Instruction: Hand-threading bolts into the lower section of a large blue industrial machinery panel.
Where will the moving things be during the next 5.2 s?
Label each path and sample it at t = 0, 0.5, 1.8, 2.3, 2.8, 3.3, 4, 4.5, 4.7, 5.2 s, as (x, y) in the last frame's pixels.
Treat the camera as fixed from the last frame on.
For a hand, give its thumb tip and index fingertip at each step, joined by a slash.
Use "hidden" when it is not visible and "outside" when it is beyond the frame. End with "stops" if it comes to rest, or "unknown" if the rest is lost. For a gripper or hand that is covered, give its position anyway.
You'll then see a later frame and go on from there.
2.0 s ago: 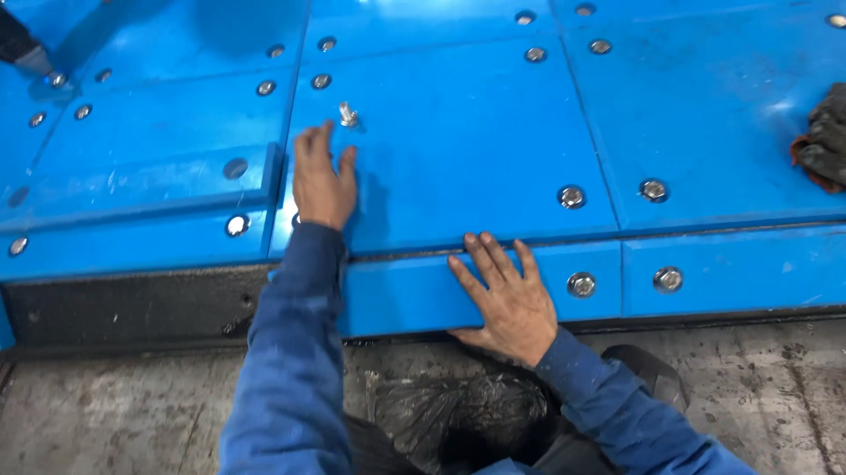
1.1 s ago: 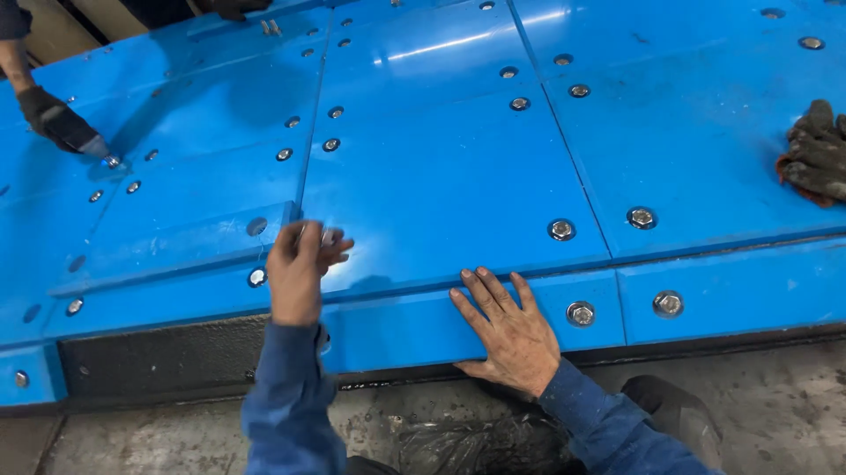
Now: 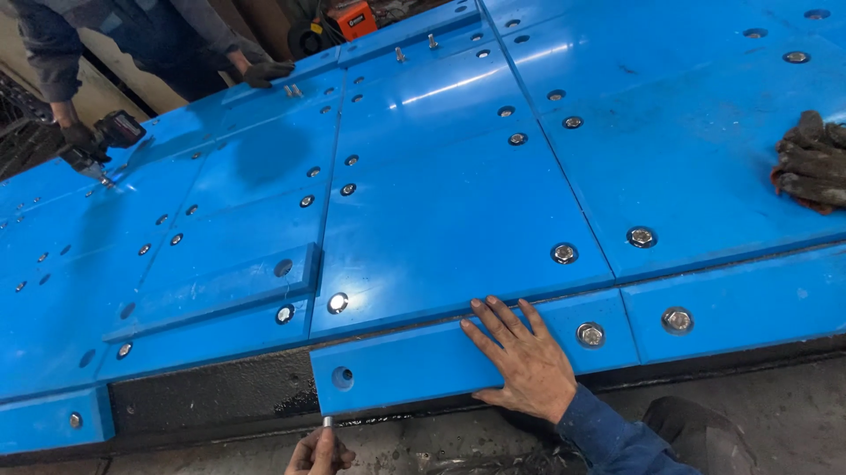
silver hex bolt: (328, 426) (335, 417) (337, 405) (343, 386) (349, 386) (346, 385) (348, 387) (356, 387) (358, 385) (364, 381)
left hand: (322, 429)/(326, 433) (326, 427)/(328, 427) (340, 411)/(335, 402) (352, 388)/(338, 379) (352, 397)/(340, 383) (347, 398)/(346, 381) (343, 407)/(349, 384) (358, 396)/(347, 386) (358, 397)/(354, 378) (365, 391)/(357, 378)
right hand: (474, 399)/(461, 320) (480, 404)/(463, 322) (475, 400)/(474, 333) (476, 404)/(463, 334) (477, 412)/(461, 335) (475, 410)/(460, 334) (479, 413)/(464, 337) (486, 412)/(478, 341) stops

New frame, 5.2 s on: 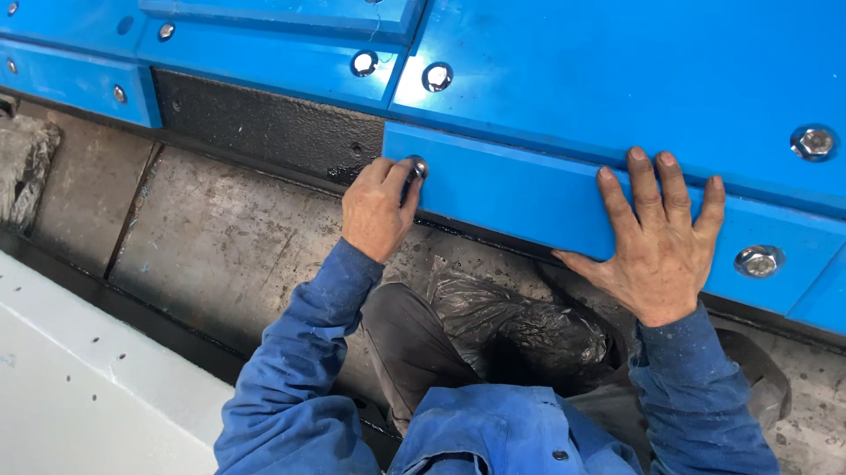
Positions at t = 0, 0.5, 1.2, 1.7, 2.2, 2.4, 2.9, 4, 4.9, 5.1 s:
silver hex bolt: (416, 168) (417, 169) (417, 170) (421, 157) (397, 152) (378, 150) (386, 142) (368, 108) hidden hidden
left hand: (417, 181)/(411, 162) (414, 180)/(410, 160) (413, 183)/(410, 161) (490, 208)/(429, 168) (481, 195)/(432, 166) (489, 192)/(442, 161) (497, 182)/(454, 152) (489, 160)/(466, 123) (527, 127)/(532, 65) (525, 126)/(527, 64)
right hand: (559, 254)/(600, 173) (558, 256)/(601, 173) (559, 252)/(602, 170) (525, 234)/(553, 164) (396, 167)/(381, 157) (375, 165)/(360, 156) (379, 147)/(367, 143) (365, 117)/(358, 110) (376, 111)/(367, 103) (373, 112)/(373, 102)

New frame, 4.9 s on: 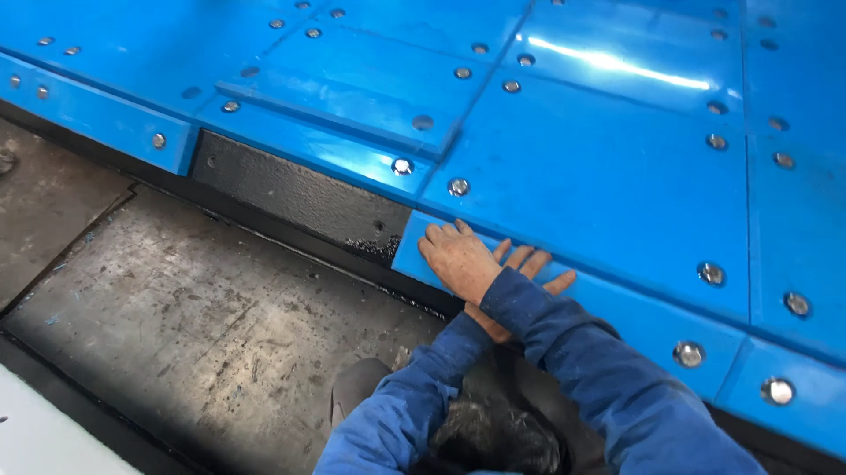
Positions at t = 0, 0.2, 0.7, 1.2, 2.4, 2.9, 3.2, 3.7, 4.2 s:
silver hex bolt: hidden hidden (421, 276) (423, 276) (437, 277) (435, 270) (434, 272) (443, 276) hidden
left hand: (557, 311)/(572, 270) (557, 311)/(571, 270) (557, 327)/(568, 287) (561, 337)/(567, 287) (571, 341)/(585, 304) (576, 349)/(589, 305) (574, 355)/(586, 305) (580, 344)/(600, 308) (602, 353)/(618, 310)
right hand: (434, 256)/(429, 247) (430, 255)/(433, 247) (424, 284)/(422, 278) (419, 288)/(420, 275) (431, 287)/(434, 274) (429, 280)/(440, 265) (431, 281)/(436, 268) (442, 282)/(448, 270) (463, 284)/(465, 277)

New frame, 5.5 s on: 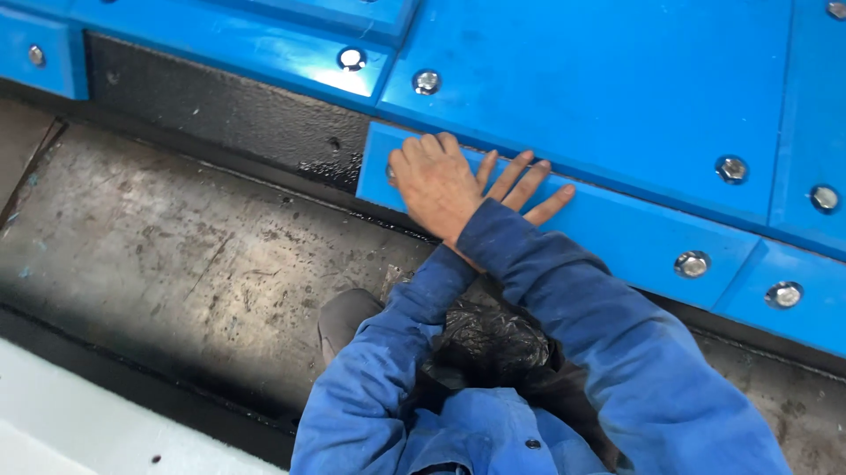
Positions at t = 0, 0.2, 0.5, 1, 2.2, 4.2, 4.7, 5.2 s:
silver hex bolt: (393, 173) (390, 169) (389, 163) hidden (429, 156) hidden (444, 156) (399, 141)
left hand: (556, 237)/(571, 186) (551, 232)/(567, 187) (553, 229)/(568, 184) (546, 237)/(559, 183) (370, 287)/(370, 266) (334, 254)/(332, 250) (340, 246)/(332, 234) (401, 161)/(385, 154)
right hand: (396, 177)/(401, 168) (396, 171)/(400, 164) (393, 166)/(394, 160) (394, 174)/(392, 168) (456, 174)/(446, 155) unknown

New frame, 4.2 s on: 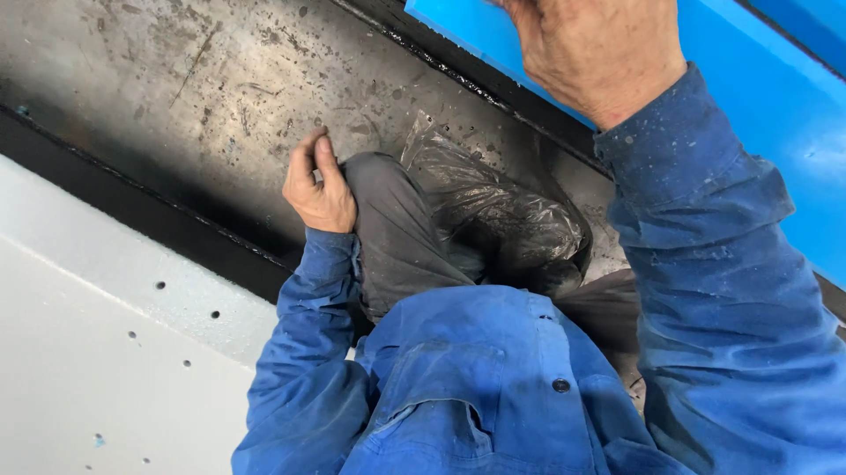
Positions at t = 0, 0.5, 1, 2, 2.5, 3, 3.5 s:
silver hex bolt: hidden outside outside outside outside (381, 3) hidden
left hand: (330, 141)/(327, 134) (336, 130)/(325, 112) outside (406, 18)/outside (409, 13)/outside (396, 32)/(355, 6) outside

